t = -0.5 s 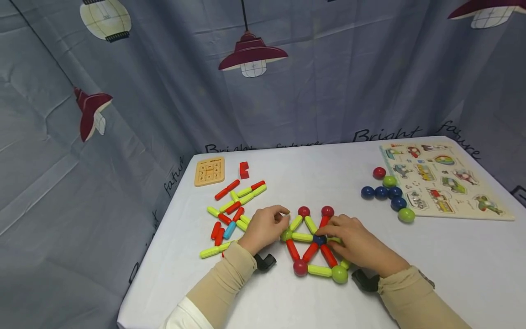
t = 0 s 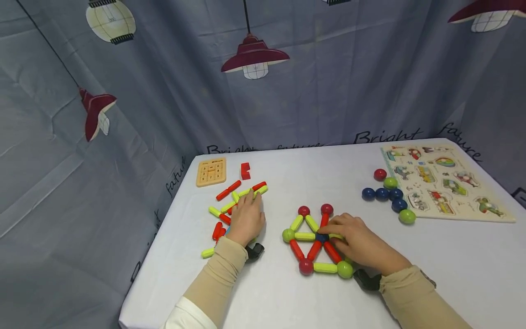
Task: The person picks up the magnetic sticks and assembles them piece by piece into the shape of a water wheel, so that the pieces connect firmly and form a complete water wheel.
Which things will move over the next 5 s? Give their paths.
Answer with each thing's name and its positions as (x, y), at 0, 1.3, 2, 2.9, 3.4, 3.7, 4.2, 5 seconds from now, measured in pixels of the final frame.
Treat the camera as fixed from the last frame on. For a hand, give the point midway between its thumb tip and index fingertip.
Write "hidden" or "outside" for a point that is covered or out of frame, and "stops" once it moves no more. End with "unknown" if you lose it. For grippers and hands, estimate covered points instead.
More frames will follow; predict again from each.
magnetic stick-and-ball wheel: (322, 237) (318, 241) (314, 249) (315, 248) (315, 249) (313, 243) (316, 235) (314, 235)
lime green magnetic stick: (297, 223) (292, 228) (286, 242) stops
lime green magnetic stick: (262, 190) (271, 201) (292, 214) (301, 219) (304, 222) (300, 219) (293, 219) (292, 220)
lime green magnetic stick: (247, 200) (247, 200) (247, 200) (247, 200) (247, 200) (247, 200) (257, 200) (274, 200)
left hand: (267, 205) (279, 205) (299, 217) (303, 219) (304, 222) (301, 221) (271, 212) (278, 203)
right hand: (330, 240) (321, 250) (322, 257) (322, 257) (323, 256) (339, 245) (351, 242) (349, 242)

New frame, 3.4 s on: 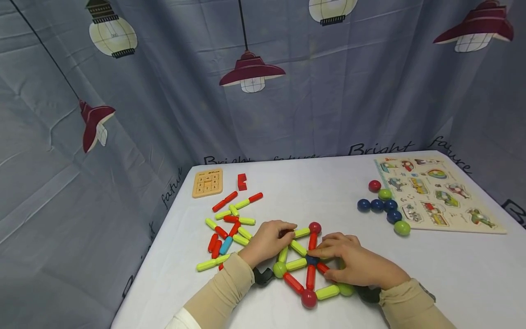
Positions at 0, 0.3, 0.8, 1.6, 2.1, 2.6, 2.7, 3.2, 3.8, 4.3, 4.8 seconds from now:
magnetic stick-and-ball wheel: (312, 260) (310, 254) (314, 245) (311, 246) (310, 247) stops
lime green magnetic stick: (302, 233) (297, 230) (290, 229) (289, 230) hidden hidden hidden (285, 230) stops
lime green magnetic stick: (247, 221) (247, 221) (256, 218) (269, 212) (316, 218) (319, 225) (320, 225) (311, 222) (304, 227) stops
red magnetic stick: (231, 219) (231, 219) (231, 219) (231, 219) (231, 219) (231, 219) (231, 219) (252, 221) (250, 225) (261, 215) (268, 220)
left hand: (302, 233) (298, 231) (268, 222) (275, 213) (318, 219) (315, 227) (317, 226) (256, 221) (259, 222) (271, 218) (278, 222)
right hand: (320, 267) (337, 255) (348, 253) (346, 253) (344, 253) stops

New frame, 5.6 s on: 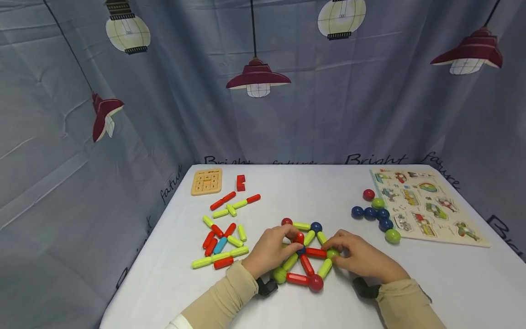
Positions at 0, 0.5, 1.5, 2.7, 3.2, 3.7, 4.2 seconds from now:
red magnetic stick: (299, 239) (304, 240) (304, 240) (308, 243) stops
green magnetic ball: (393, 237) (392, 232) (313, 230) stops
lime green magnetic stick: (242, 233) (242, 233) (242, 233) (256, 226) (276, 232) stops
lime green magnetic stick: (234, 241) (234, 241) (234, 241) (234, 241) (234, 241) (234, 241) (246, 233)
left hand: (307, 244) (282, 237) (287, 242) (262, 229) (283, 234) (275, 231) (253, 237)
right hand: (332, 256) (388, 228) (319, 235) (337, 254) (337, 253) stops

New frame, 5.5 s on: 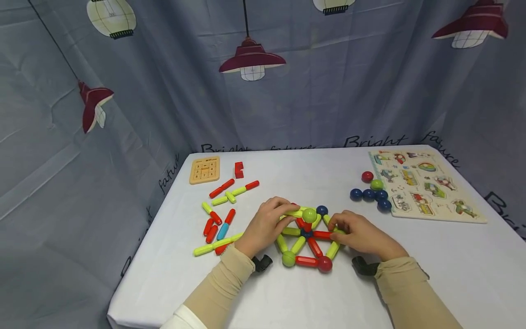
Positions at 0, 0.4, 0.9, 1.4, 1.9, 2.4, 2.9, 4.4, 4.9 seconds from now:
lime green magnetic stick: (282, 244) (280, 240) (282, 227) (286, 215) stops
lime green magnetic stick: hidden (284, 219) (296, 212) hidden hidden hidden hidden hidden hidden
lime green magnetic stick: (305, 209) (313, 212) (324, 215) (331, 224) stops
lime green magnetic stick: hidden (276, 219) (286, 205) (296, 199) stops
lime green magnetic stick: (294, 213) (290, 213) (298, 204) (304, 200) (304, 200) (305, 201) (307, 201) (302, 201) (302, 203)
dark blue magnetic ball: (384, 206) (384, 206) (384, 206) (382, 206) (356, 212) (303, 185) (299, 190) stops
left hand: (301, 216) (291, 219) (283, 227) (284, 226) (284, 226) (285, 226) (285, 226) (285, 226) (241, 209)
right hand: (336, 235) (334, 221) (338, 222) (393, 198) (355, 215) (304, 184) (312, 190) (309, 195) (339, 228)

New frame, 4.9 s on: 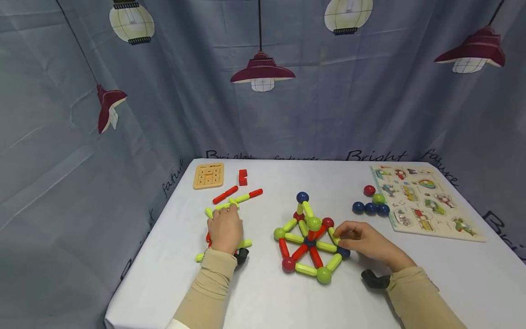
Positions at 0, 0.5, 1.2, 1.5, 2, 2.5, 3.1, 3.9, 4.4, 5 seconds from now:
lime green magnetic stick: (334, 235) (333, 236) (333, 235) (333, 235) (333, 235) (333, 234) (333, 234) (336, 236) (339, 250) (328, 270)
green magnetic ball: (314, 224) (313, 225) (313, 225) (313, 225) (313, 225) (313, 224) (312, 223) (312, 224) (310, 226) (305, 230)
lime green magnetic stick: (300, 208) (300, 210) (300, 210) (300, 209) (300, 209) (299, 209) (300, 208) (301, 207) (313, 214) (326, 221)
lime green magnetic stick: (307, 210) (308, 211) (307, 211) (307, 210) (307, 210) (307, 210) (306, 209) (306, 209) (314, 211) (318, 220)
dark blue magnetic ball: (302, 197) (302, 199) (302, 199) (302, 198) (302, 199) (301, 198) (301, 198) (303, 198) (316, 200) (329, 210)
red magnetic stick: (237, 219) (240, 215) (280, 223) (282, 224) (280, 225) (281, 225) (281, 225) (282, 224) (286, 217) (296, 212)
lime green magnetic stick: (246, 244) (246, 244) hidden hidden hidden (255, 215) (302, 217) (296, 218) (298, 216) (301, 216)
left hand: (245, 214) (245, 213) (289, 224) (291, 226) (253, 241) (264, 214) (302, 222) (297, 225) (284, 231) (281, 239)
right hand: (342, 238) (341, 246) (341, 247) (341, 247) (341, 246) (341, 245) (341, 245) (344, 225) (342, 235) (389, 207)

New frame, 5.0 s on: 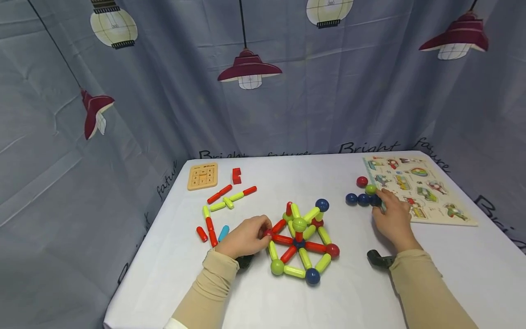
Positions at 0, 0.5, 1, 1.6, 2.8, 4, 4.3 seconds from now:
dark blue magnetic ball: (376, 200) (357, 222) (334, 185) (286, 197) (292, 198) stops
lime green magnetic stick: hidden hidden hidden hidden (243, 230) (267, 223) (268, 223)
left hand: (276, 236) (275, 236) (276, 236) (274, 236) (249, 231) (276, 224) (260, 211)
right hand: (382, 199) (362, 219) (336, 187) (289, 198) (334, 240) (334, 245) (333, 244)

